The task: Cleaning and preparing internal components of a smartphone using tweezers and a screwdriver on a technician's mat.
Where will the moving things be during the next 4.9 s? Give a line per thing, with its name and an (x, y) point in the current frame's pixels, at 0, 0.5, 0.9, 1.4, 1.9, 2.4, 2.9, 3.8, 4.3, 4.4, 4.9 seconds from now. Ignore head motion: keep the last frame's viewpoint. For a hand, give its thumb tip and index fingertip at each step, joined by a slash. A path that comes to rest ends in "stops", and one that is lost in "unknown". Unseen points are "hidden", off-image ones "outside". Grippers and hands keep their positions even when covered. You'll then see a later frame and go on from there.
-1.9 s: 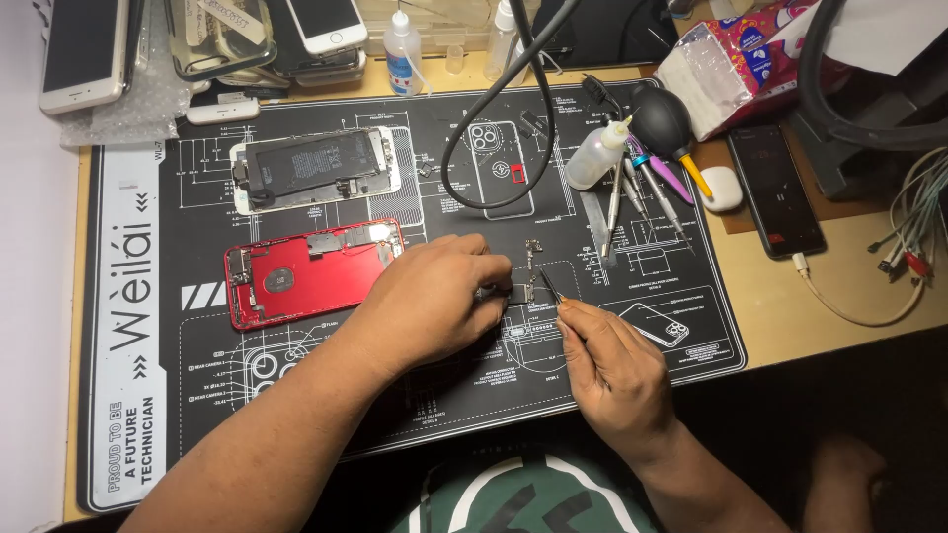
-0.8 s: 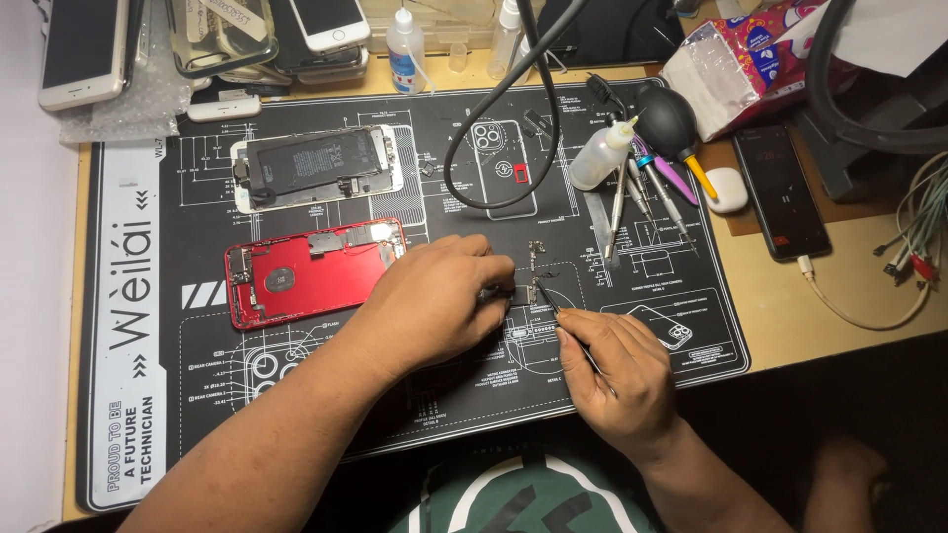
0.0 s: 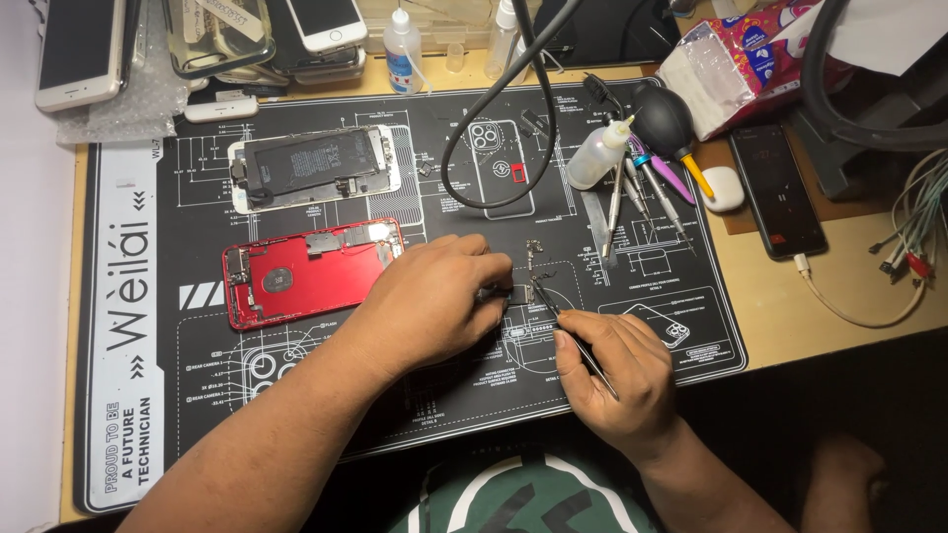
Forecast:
black metal tweezers: (575, 339) (571, 330) (602, 346) (616, 335) (627, 337) (614, 341) (595, 339) (589, 332) (592, 344) stops
phone logic board: (512, 295) (514, 294) (522, 284) (525, 278) (527, 273) (511, 298) (511, 297) (519, 289) stops
left hand: (500, 303)/(493, 290) (497, 303)/(491, 292) (521, 297)/(495, 283) (521, 277)/(516, 283) (526, 244)/(511, 255) (522, 404)/(475, 403) (493, 340)/(480, 325) (532, 327)/(523, 293) stops
right hand: (563, 330)/(562, 322) (566, 328)/(559, 320) (594, 331)/(589, 328) (607, 328)/(601, 326) (615, 330)/(607, 325) (601, 334)/(595, 329) (580, 338)/(579, 324) (578, 331)/(578, 315) (582, 341)/(580, 331) stops

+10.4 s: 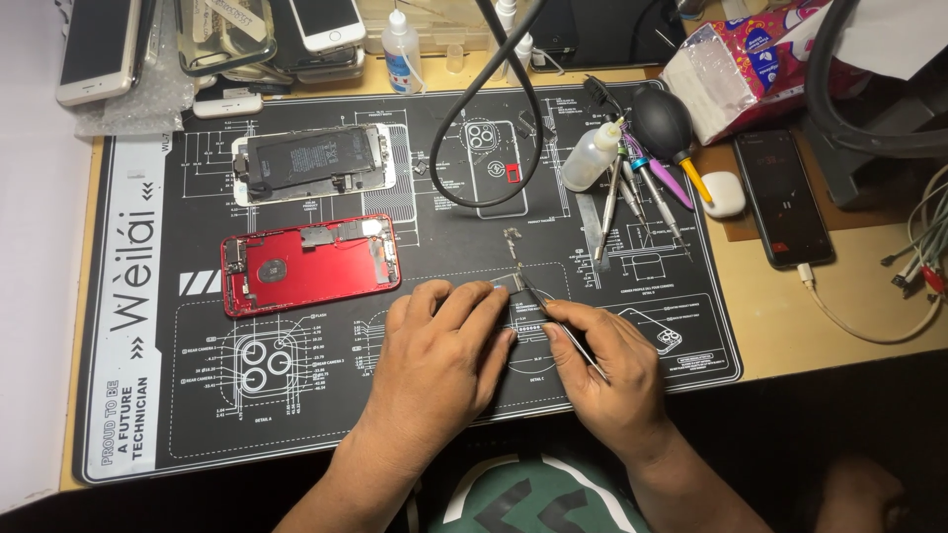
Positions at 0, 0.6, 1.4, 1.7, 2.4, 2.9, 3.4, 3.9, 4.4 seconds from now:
black metal tweezers: (566, 330) (579, 328) (597, 329) (594, 330) (598, 331) (603, 337) (558, 362) stops
left hand: (510, 328)/(505, 289) (465, 319)/(479, 277) (514, 371)/(494, 339) outside/(564, 506) outside (487, 301)/(480, 294) (497, 303)/(477, 305) (499, 306)/(477, 303) (496, 305)/(480, 298)
right hand: (550, 332)/(550, 309) (564, 329)/(568, 307) (582, 327)/(588, 308) (580, 328)/(584, 308) (587, 329)/(591, 310) (582, 328)/(583, 322) (554, 357)/(546, 344) stops

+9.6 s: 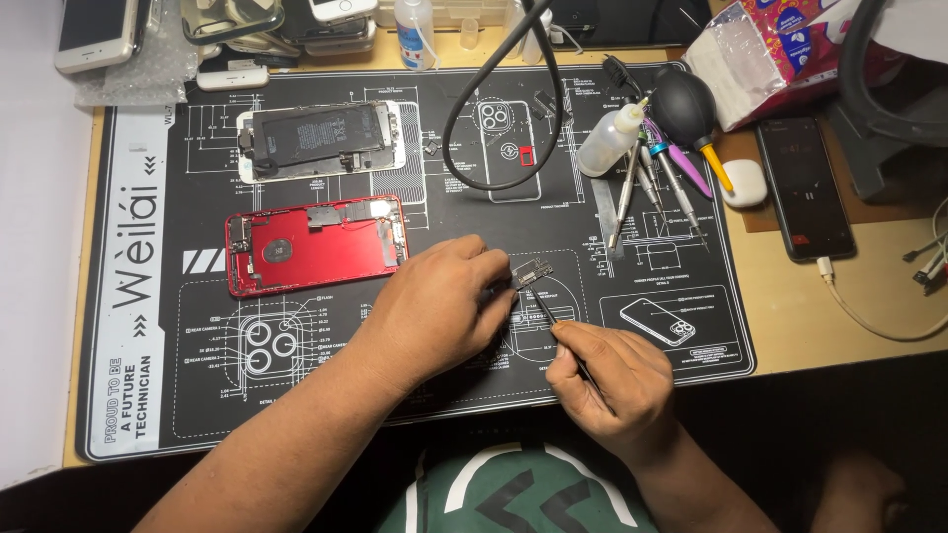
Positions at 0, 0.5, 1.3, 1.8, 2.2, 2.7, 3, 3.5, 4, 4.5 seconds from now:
left hand: (509, 294)/(490, 288) (509, 292)/(489, 288) (509, 292)/(489, 290) (507, 284)/(501, 281) (502, 283)/(511, 275) stops

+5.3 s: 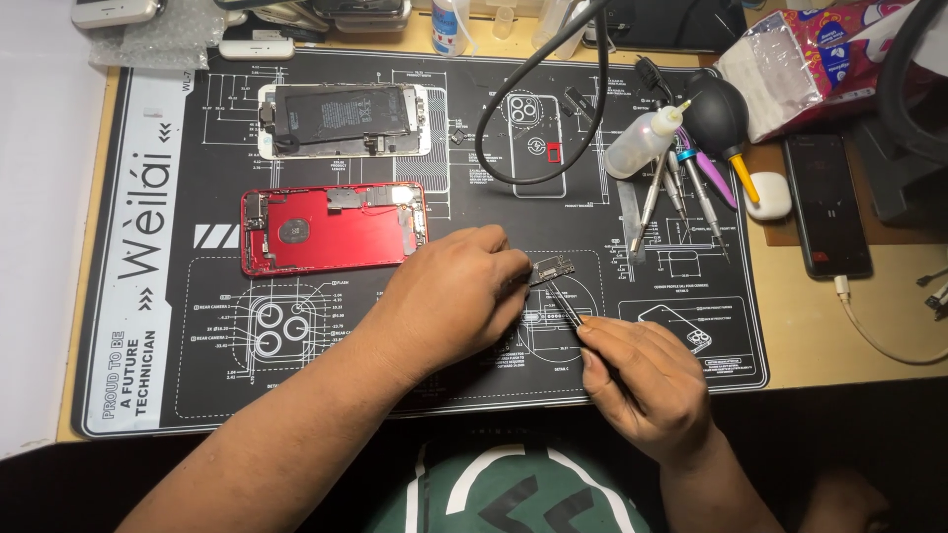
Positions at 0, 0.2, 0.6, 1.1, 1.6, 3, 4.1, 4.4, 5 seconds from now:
black metal tweezers: (592, 341) (590, 339) (590, 337) (588, 337) (594, 335) (590, 336) (590, 332) (598, 329) (608, 317)
right hand: (587, 352)/(582, 332) (584, 352)/(576, 331) (582, 350)/(576, 330) (589, 351)/(577, 329) (591, 348)/(583, 325) (585, 352)/(582, 336) (587, 340)/(581, 325) (594, 336)/(587, 321) (608, 326)/(604, 314)

